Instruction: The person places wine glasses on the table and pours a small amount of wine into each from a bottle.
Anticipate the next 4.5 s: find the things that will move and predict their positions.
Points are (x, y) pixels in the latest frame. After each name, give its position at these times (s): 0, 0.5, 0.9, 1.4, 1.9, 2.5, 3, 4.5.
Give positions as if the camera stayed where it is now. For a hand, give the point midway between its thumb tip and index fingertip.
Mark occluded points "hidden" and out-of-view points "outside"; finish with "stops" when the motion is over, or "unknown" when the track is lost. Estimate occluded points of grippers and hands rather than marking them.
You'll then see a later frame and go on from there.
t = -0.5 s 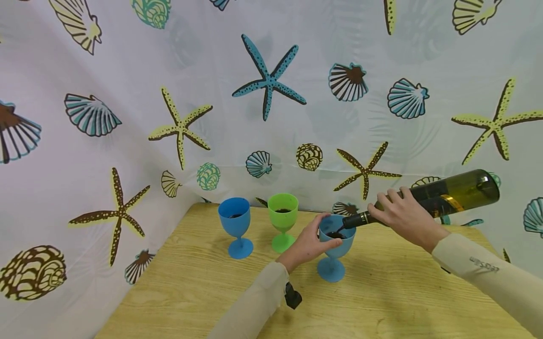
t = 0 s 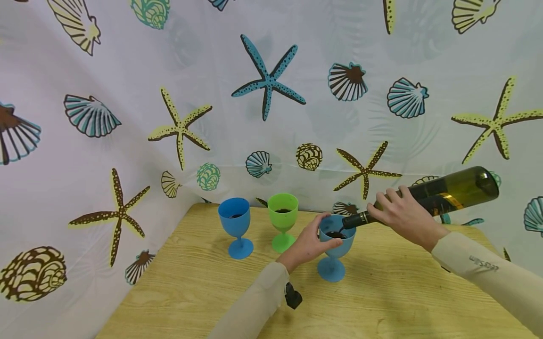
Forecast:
dark green wine bottle: (433, 199) (433, 199) (432, 212) (431, 225) (429, 234) (439, 243) (430, 244) (411, 228)
right hand: (354, 203) (354, 204) (357, 209) (357, 216) (359, 223) (371, 226) (383, 218) (380, 201)

